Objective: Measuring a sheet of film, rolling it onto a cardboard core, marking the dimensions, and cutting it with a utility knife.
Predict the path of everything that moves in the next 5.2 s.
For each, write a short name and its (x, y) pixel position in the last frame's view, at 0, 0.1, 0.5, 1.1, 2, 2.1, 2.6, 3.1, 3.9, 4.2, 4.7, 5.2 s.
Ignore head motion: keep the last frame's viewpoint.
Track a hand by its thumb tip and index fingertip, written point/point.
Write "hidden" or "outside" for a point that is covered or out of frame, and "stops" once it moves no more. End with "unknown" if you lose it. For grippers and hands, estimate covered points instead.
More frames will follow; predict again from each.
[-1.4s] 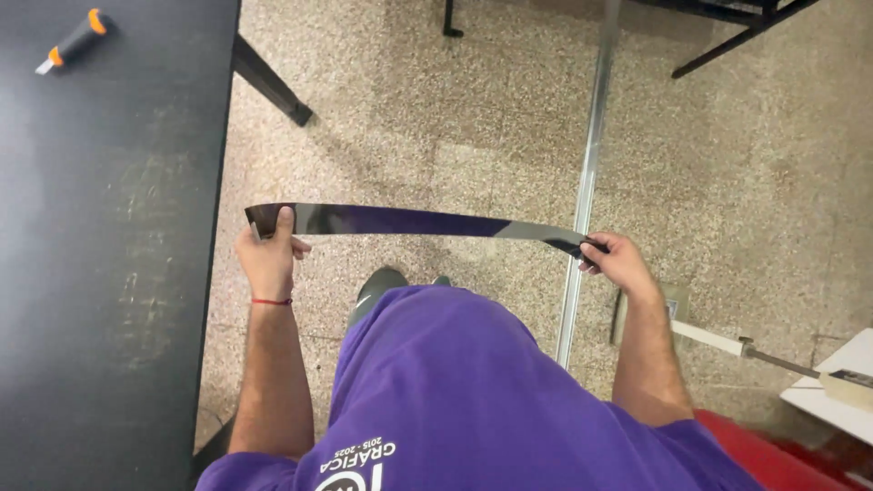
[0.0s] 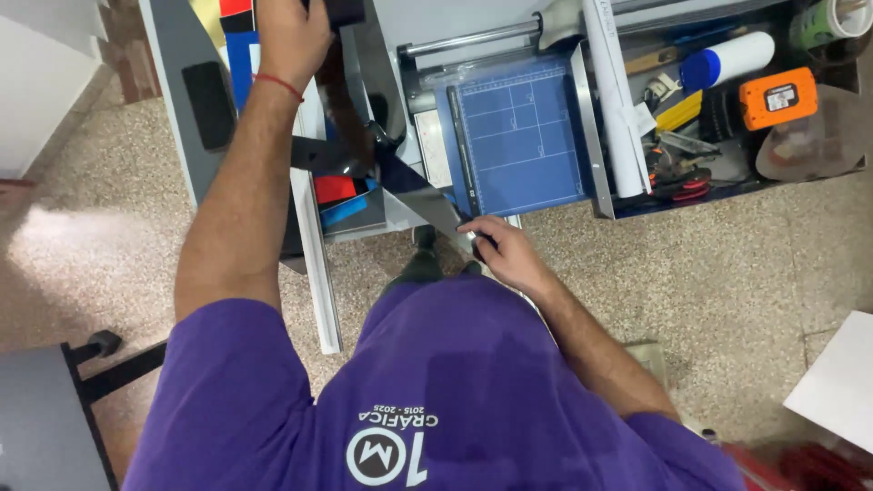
glossy dark film strip: (379, 150) (387, 121) (389, 92) (386, 72) (390, 78) (388, 79) (365, 82) (365, 82) hidden hidden hidden hidden
orange and black utility knife: outside outside outside outside outside outside outside outside outside (1, 461) outside outside
left hand: (314, 2)/(318, 13) outside (364, 18)/(361, 8) (420, 216)/(411, 210) (405, 151)/(403, 106) (408, 153)/(407, 104) (425, 274)/(414, 260) (334, 403)/(333, 409) outside outside outside outside
right hand: (479, 242)/(461, 230) (474, 232)/(454, 218) (452, 215)/(441, 187) (428, 192)/(424, 166) (429, 227)/(417, 197) (429, 227)/(418, 196) (427, 248)/(421, 228) (338, 348)/(328, 342) outside (10, 469)/outside outside outside

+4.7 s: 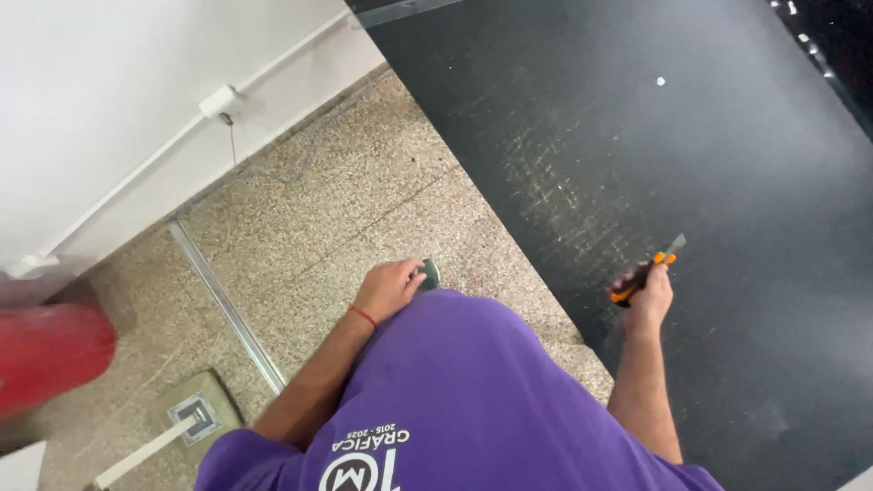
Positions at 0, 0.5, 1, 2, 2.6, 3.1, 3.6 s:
orange and black utility knife: (647, 273) (505, 155) (437, 31) outside outside outside outside
gray metal ruler: (406, 10) (406, 10) (406, 10) outside outside outside outside
left hand: (422, 278)/(423, 268) (383, 158)/(385, 149) (320, 21)/(323, 12) outside outside outside outside
right hand: (664, 265)/(639, 267) (511, 159)/(510, 146) (433, 51)/(436, 29) outside outside outside outside

